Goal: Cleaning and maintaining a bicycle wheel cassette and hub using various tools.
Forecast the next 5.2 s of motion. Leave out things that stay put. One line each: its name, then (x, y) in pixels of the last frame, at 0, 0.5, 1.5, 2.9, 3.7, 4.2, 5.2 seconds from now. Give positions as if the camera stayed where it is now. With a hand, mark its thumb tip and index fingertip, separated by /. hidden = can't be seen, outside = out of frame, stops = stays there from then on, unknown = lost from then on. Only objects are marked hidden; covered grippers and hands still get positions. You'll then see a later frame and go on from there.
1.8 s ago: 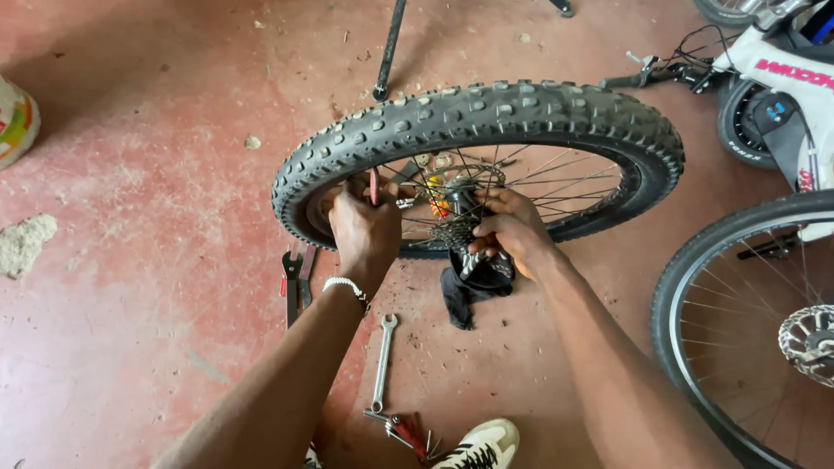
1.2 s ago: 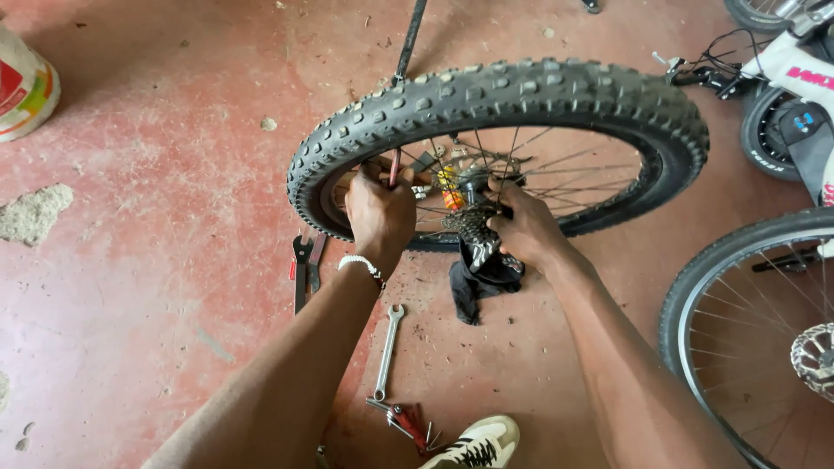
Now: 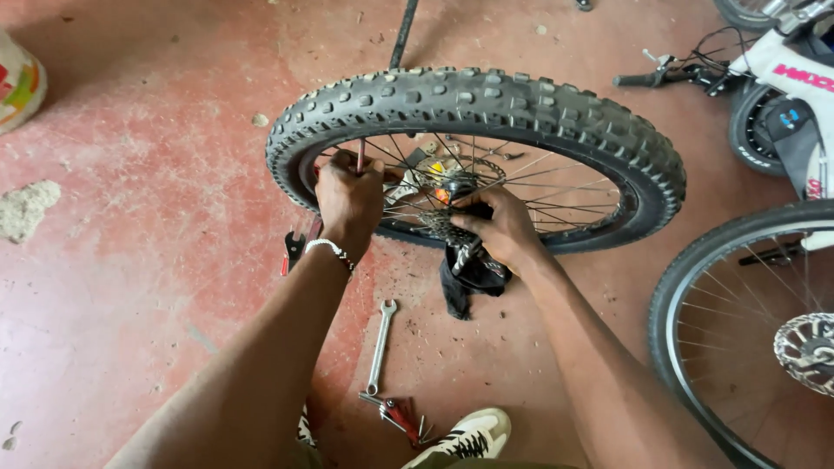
bicycle wheel with knobby tire, cassette and disc rotor: (464, 185) (465, 185) (463, 179) (463, 198) (473, 159) (529, 142) (519, 129)
black printed cloth: (470, 271) (468, 268) (466, 267) (489, 282) (490, 264) (594, 289) (581, 279)
red-handled black cone wrench: (361, 163) (368, 162) (367, 157) (368, 166) (418, 173) (437, 158) (423, 131)
silver combination wrench: hidden hidden (367, 258) (366, 263) (413, 258) (458, 254) (421, 239)
left hand: (378, 169)/(382, 172) (383, 168)/(389, 169) (388, 163)/(390, 167) (397, 168)/(398, 169) (437, 171)/(435, 147) (472, 102)/(475, 117) (460, 93)/(473, 110)
right hand: (457, 215)/(460, 205) (451, 220)/(464, 214) (452, 219)/(466, 206) (505, 228)/(519, 245) (511, 138)/(508, 174) (578, 45)/(594, 101) (564, 41)/(590, 100)

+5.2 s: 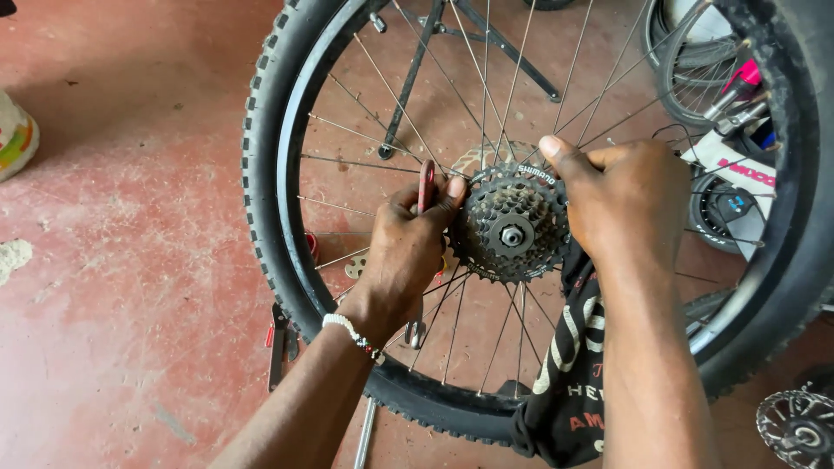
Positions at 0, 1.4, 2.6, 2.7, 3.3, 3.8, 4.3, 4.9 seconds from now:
bicycle wheel with knobby tire, cassette and disc rotor: (512, 219) (528, 258) (560, 422) outside outside outside outside outside
black printed cloth: (571, 365) (523, 349) outside outside outside outside outside outside
red-handled black cone wrench: (424, 215) (457, 368) outside outside outside outside (363, 358) (373, 339)
silver combination wrench: (417, 319) hidden outside outside outside outside hidden hidden
left hand: (461, 186)/(470, 198) (424, 243)/(455, 302) (457, 415)/(462, 434) (475, 468)/outside (335, 443)/(385, 379) outside (388, 419)/(363, 417) (380, 343)/(344, 331)
right hand: (552, 146)/(575, 197) (568, 348)/(545, 307) outside outside/(772, 349) (705, 463)/outside (583, 441)/(601, 409) (531, 410)/(516, 421) outside

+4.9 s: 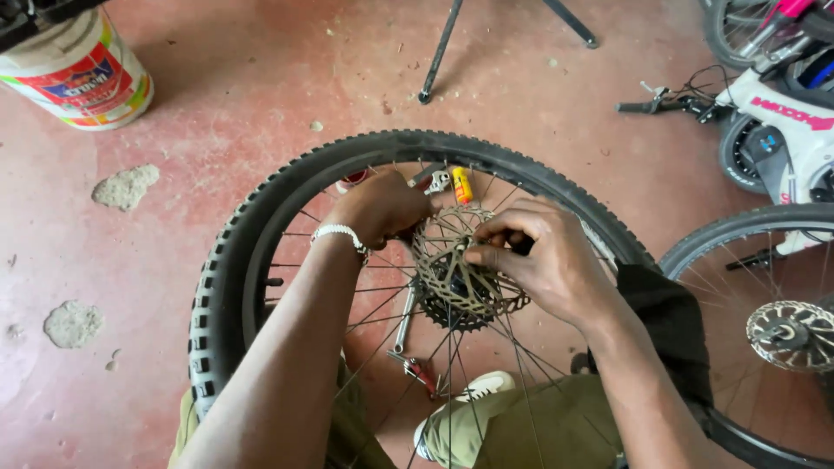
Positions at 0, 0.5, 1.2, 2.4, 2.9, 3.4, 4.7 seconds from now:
bicycle wheel with knobby tire, cassette and disc rotor: (463, 276) (460, 276) (460, 273) (463, 267) (463, 267) (469, 286) (471, 295)
black printed cloth: (652, 332) (640, 323) (643, 316) (657, 312) (659, 322) (666, 352) (666, 359)
red-handled black cone wrench: (420, 208) (420, 201) (439, 205) (483, 196) (460, 225) (421, 245) (432, 254)
silver combination wrench: hidden hidden hidden (512, 192) (569, 158) (512, 204) (502, 211)
left hand: (425, 205)/(399, 208) (420, 216)/(409, 223) (451, 246)/(427, 236) (489, 190)/(481, 164) (452, 218)/(441, 196) (413, 246)/(395, 237) (437, 265)/(418, 246)
right hand: (465, 258)/(475, 243) (463, 259)/(473, 252) (469, 253)/(479, 241) (496, 209)/(504, 208) (566, 173)/(543, 207) (500, 239)/(512, 254) (488, 239)/(498, 244)

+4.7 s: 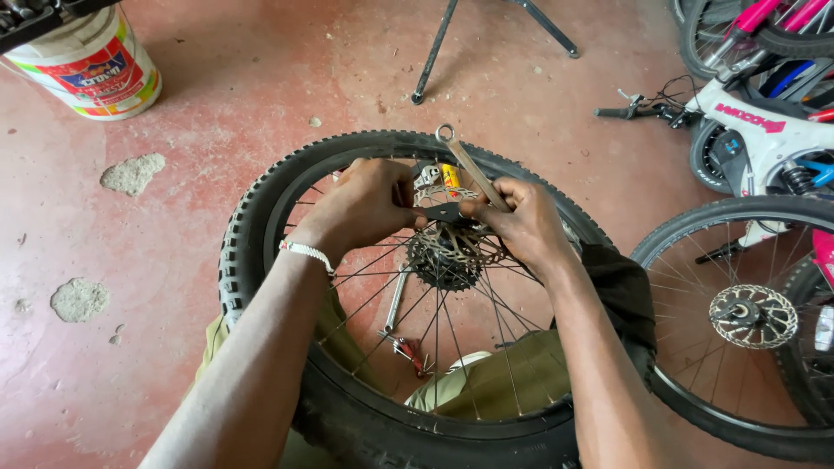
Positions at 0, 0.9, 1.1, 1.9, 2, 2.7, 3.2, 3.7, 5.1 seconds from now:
black printed cloth: (615, 297) (594, 294) (587, 288) (587, 290) (589, 286) (617, 289) (617, 289) (619, 290) (628, 289)
red-handled black cone wrench: (420, 214) (418, 213) (415, 210) (418, 210) (420, 205) (417, 208) (416, 207) (418, 205) (472, 198)
silver combination wrench: (480, 179) (520, 236) (520, 231) (513, 211) (509, 185) (477, 176) (475, 170) (506, 163) (503, 167)
left hand: (423, 223)/(407, 208) (426, 212)/(399, 203) (422, 183)/(392, 208) (415, 188)/(386, 208) (420, 191)/(390, 209) (415, 192)/(391, 202) (409, 189)/(386, 196) (419, 188)/(393, 192) (450, 212)/(457, 204)
right hand: (467, 202)/(476, 207) (529, 240)/(537, 244) (527, 227)/(541, 236) (541, 177)/(529, 217) (528, 176)/(517, 223) (468, 202)/(473, 199) (468, 206)/(460, 197) (487, 192)/(486, 189) (494, 211)/(476, 212)

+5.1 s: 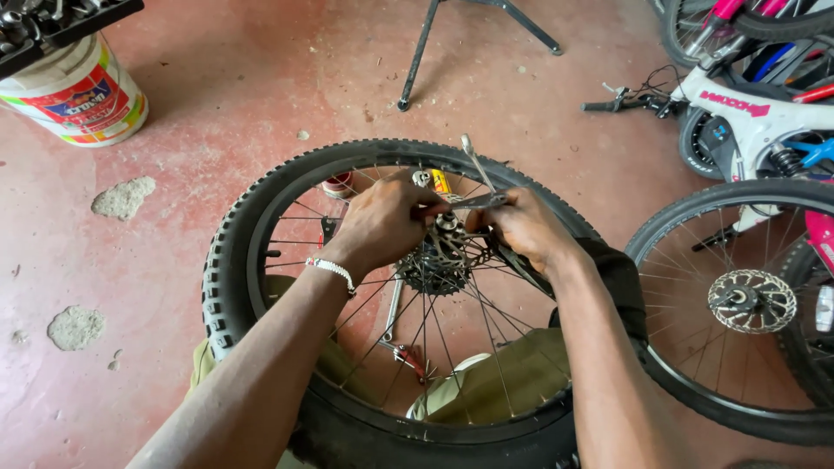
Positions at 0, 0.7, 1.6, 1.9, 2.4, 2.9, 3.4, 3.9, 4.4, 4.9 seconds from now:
red-handled black cone wrench: (453, 205) (451, 202) (453, 208) (457, 210) (457, 206) (454, 204) (456, 206) (455, 207) (454, 207) (412, 186)
silver combination wrench: (482, 172) (493, 169) (484, 175) (479, 174) (477, 172) (461, 177) (458, 178) (463, 181) (460, 181) (465, 189)
left hand: (432, 220)/(439, 211) (432, 221)/(438, 211) (436, 222)/(439, 213) (441, 226)/(438, 216) (444, 229)/(444, 218) (442, 225)/(439, 205) (444, 227)/(440, 209) (441, 227)/(443, 206) (441, 227)/(438, 208) (412, 200)/(417, 193)
right hand: (476, 216)/(459, 218) (480, 215)/(467, 215) (470, 217)/(470, 220) (479, 212)/(482, 218) (469, 212)/(471, 209) (456, 223)/(485, 209) (455, 224)/(466, 218) (469, 233)/(494, 212) (452, 228)/(467, 219) (445, 216)/(464, 221)

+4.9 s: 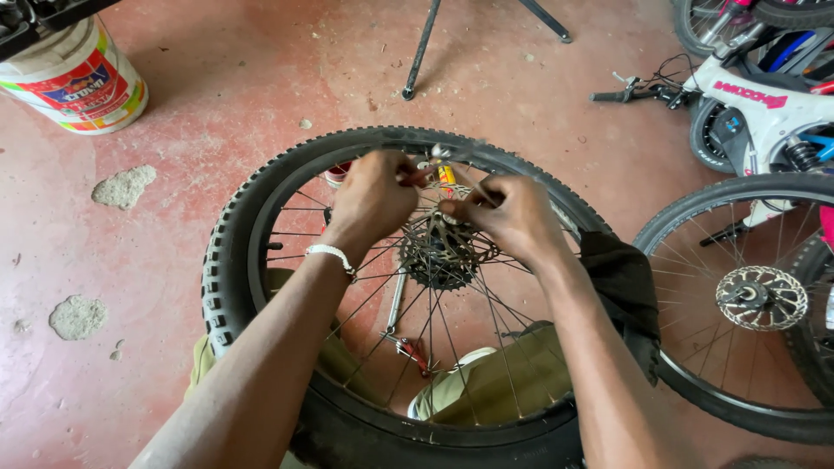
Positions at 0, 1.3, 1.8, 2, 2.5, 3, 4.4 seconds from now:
bicycle wheel with knobby tire, cassette and disc rotor: (446, 244) (448, 244) (445, 243) (445, 243) (443, 246) (446, 247) (442, 279)
black printed cloth: (618, 281) (618, 285) (614, 284) (612, 284) (614, 289) (624, 290) (583, 234)
red-handled black cone wrench: (414, 176) (412, 161) (373, 204) (380, 195) (396, 206) (390, 207) (390, 245)
silver combination wrench: (469, 180) (513, 186) (499, 199) (499, 197) (495, 206) hidden (625, 182)
left hand: (415, 190)/(420, 183) (412, 179)/(417, 166) (392, 220)/(404, 200) (409, 201)/(413, 192) (426, 208)/(422, 194) (427, 213)/(412, 206) (433, 236)/(414, 256)
right hand: (448, 207)/(468, 213) (502, 202)/(510, 213) (508, 195)/(511, 214) (505, 198)/(508, 220) (501, 206)/(507, 223) (510, 198)/(513, 230) (613, 210)/(616, 217)

